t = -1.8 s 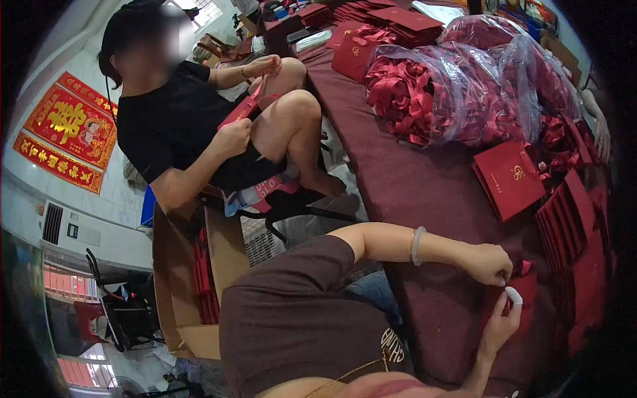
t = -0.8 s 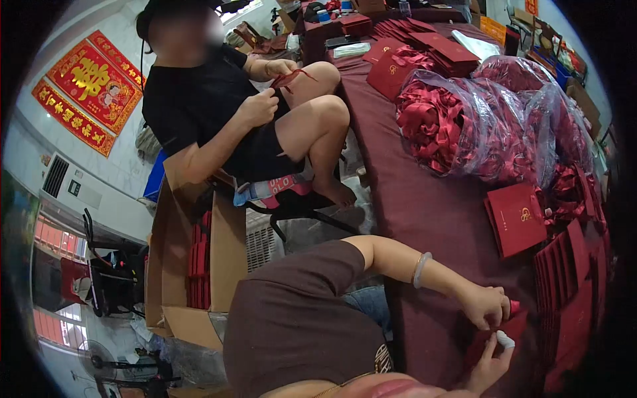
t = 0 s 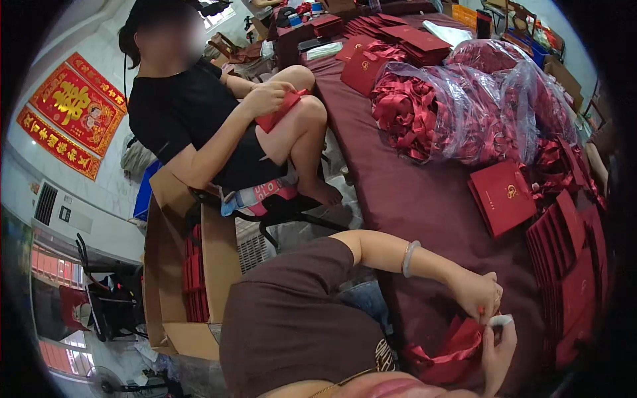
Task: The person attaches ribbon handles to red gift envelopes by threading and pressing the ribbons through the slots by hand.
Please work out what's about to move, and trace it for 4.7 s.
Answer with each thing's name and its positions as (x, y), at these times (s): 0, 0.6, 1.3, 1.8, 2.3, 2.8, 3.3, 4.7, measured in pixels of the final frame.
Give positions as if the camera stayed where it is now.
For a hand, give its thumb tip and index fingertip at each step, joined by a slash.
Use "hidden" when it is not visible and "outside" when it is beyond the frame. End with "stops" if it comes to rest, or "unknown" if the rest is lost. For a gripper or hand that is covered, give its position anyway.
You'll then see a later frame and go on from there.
red paper gift bag: (456, 353) (442, 364) (462, 344) (465, 348) (462, 339) (468, 340) (466, 343) (470, 337)
red satin ribbon: (448, 356) (434, 343) (434, 343) (425, 340) (486, 336) (477, 343) (497, 347) (477, 341)
left hand: (470, 327)/(474, 328) (467, 319)/(471, 315) (491, 260)/(498, 260) (466, 323)/(471, 313) (473, 314)/(481, 308) (504, 280)/(507, 277) (473, 328)/(476, 321) (493, 316)/(494, 316)
right hand: (482, 326)/(488, 322) (466, 340)/(470, 333) (497, 328)/(506, 316) (432, 340)/(437, 335) (516, 369)/(516, 344) (507, 359)/(512, 345) (522, 378)/(521, 371) (490, 350)/(496, 352)

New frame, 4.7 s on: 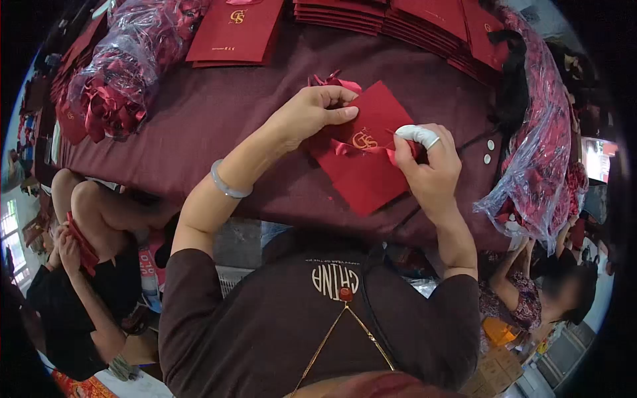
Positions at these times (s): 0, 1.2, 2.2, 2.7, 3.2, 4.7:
red paper gift bag: (364, 151) (367, 148) (370, 141) (370, 145) (368, 136) (369, 157)
red satin ribbon: (370, 150) (371, 144) (373, 127) (367, 132) (377, 147) (385, 150)
left hand: (356, 111)/(361, 107) (359, 116)/(364, 99) (359, 107)/(362, 90) (355, 110)/(361, 94) (350, 108)/(354, 94) (357, 114)/(371, 107)
right hand: (398, 139)/(405, 135) (381, 112)/(389, 110) (373, 97)/(380, 88) (377, 96)/(377, 88) (368, 96)/(369, 88) (398, 117)/(409, 82)

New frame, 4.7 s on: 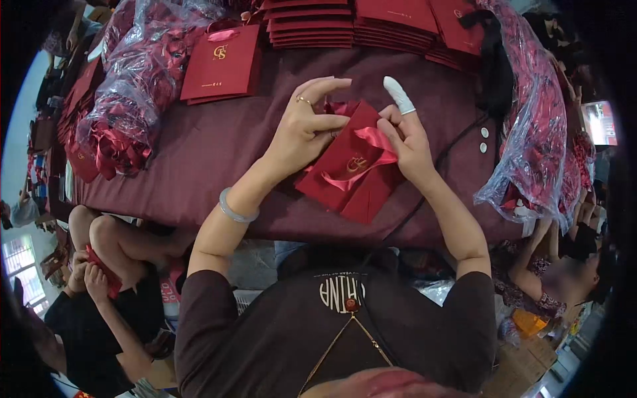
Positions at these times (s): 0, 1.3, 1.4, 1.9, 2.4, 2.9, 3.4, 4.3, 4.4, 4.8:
red paper gift bag: (356, 167) (360, 116) (378, 96) (400, 96) (374, 101) (356, 140) (353, 118) (350, 179) (350, 178) (318, 178)
red satin ribbon: (372, 157) (370, 129) (385, 133) (387, 131) (358, 161) (369, 159) (370, 155) (371, 149) (371, 148) (347, 154)
left hand: (339, 127)/(349, 119) (352, 153)/(348, 148) (365, 170)/(363, 165) (357, 177)/(353, 171) (330, 211)/(329, 203) (333, 154)/(334, 126) (338, 143)/(365, 123) (348, 137)/(351, 132) (346, 136)/(351, 132) (327, 133)/(328, 117)
right hand: (379, 123)/(385, 87) (369, 150)/(376, 134) (396, 120)/(408, 105) (419, 103)/(433, 93) (385, 126)/(401, 87) (407, 158)/(411, 91) (410, 132)/(413, 91) (411, 115)/(413, 90) (413, 121)/(410, 94) (408, 154)/(406, 124)

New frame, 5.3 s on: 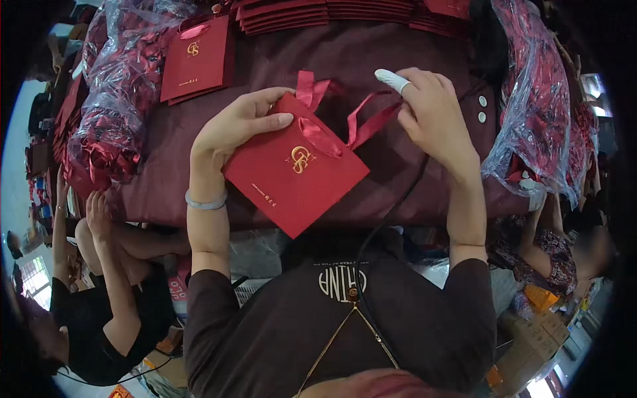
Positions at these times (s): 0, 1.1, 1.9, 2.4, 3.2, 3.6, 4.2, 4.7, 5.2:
red paper gift bag: (295, 165) (304, 171) (291, 172) (290, 175) (286, 170) (245, 168) (196, 57) (198, 54) (192, 53)
red satin ribbon: (320, 137) (332, 154) (319, 154) (318, 159) (314, 151) (260, 152) (191, 29) (187, 26) (187, 26)
left hand: (293, 114)/(301, 99) (310, 135)/(327, 118) (304, 136)/(316, 121) (300, 140)/(311, 128) (296, 132)/(305, 121) (233, 139)/(253, 107) (176, 42)/(161, 40) (236, 86)/(201, 44) (201, 11)/outside
right hand: (406, 109)/(390, 86) (362, 126)/(360, 120) (376, 152)/(372, 144) (351, 144)/(336, 103) (353, 169)/(333, 141) (357, 150)/(350, 130) (365, 127)/(366, 113) stops

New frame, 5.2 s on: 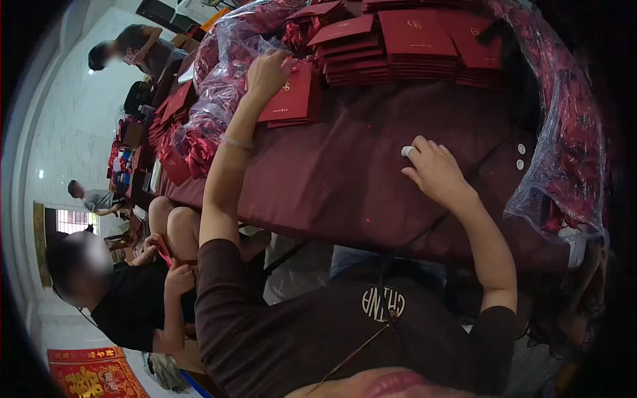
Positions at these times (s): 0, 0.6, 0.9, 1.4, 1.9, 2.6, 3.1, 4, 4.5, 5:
red paper gift bag: hidden (301, 10) (412, 117) (406, 157) (405, 160) (405, 160) (401, 160) (410, 152) (410, 150) (415, 155)
red satin ribbon: hidden hidden hidden hidden (555, 221) (605, 218) (432, 197) (417, 181) (416, 185) (421, 190)
left hand: (296, 63)/(289, 51) (289, 37)/(288, 25) (386, 156)/(396, 138) (386, 143)/(374, 118) (384, 147)/(372, 122) (385, 146)/(371, 124) (386, 151)/(366, 127) (386, 146)/(378, 141) (384, 145)/(381, 140) (389, 153)/(387, 143)
right hand: (408, 171)/(408, 155) (402, 157)/(409, 132) (437, 120)/(442, 106) (421, 141)/(438, 114) (562, 226)/(566, 216) unknown

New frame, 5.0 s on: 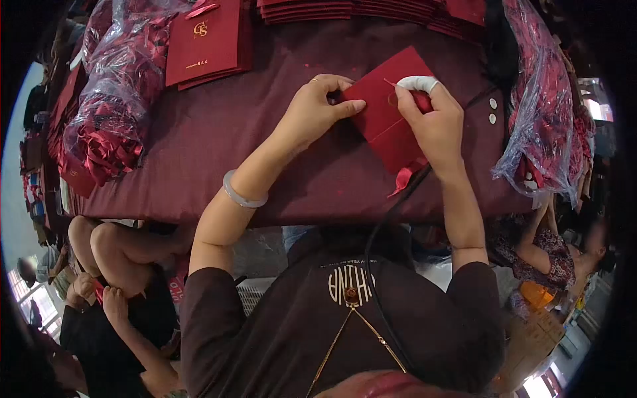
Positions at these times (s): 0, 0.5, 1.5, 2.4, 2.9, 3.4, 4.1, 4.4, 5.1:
red paper gift bag: (394, 107) (404, 107) (399, 112) (401, 111) (402, 104) (399, 102) (396, 98) (388, 85) (386, 78)
red satin ribbon: (416, 154) (410, 159) (412, 168) (413, 168) (409, 180) (406, 182) (409, 178) (407, 179) (403, 189)
left hand: (362, 106)/(353, 92) (362, 104)/(354, 92) (369, 118)/(352, 105) (373, 118)/(360, 108) (368, 121)/(352, 108) (361, 116)/(348, 105) (360, 116)/(348, 103) (359, 111)/(341, 102) (358, 112)/(350, 101)
right hand: (399, 89)/(403, 85) (386, 101)/(392, 98) (383, 106)/(387, 104) (389, 97)/(391, 95) (376, 108)/(386, 110) (372, 105)/(383, 110) (375, 99)/(381, 98) (372, 105)/(379, 98) (370, 100)/(386, 101)

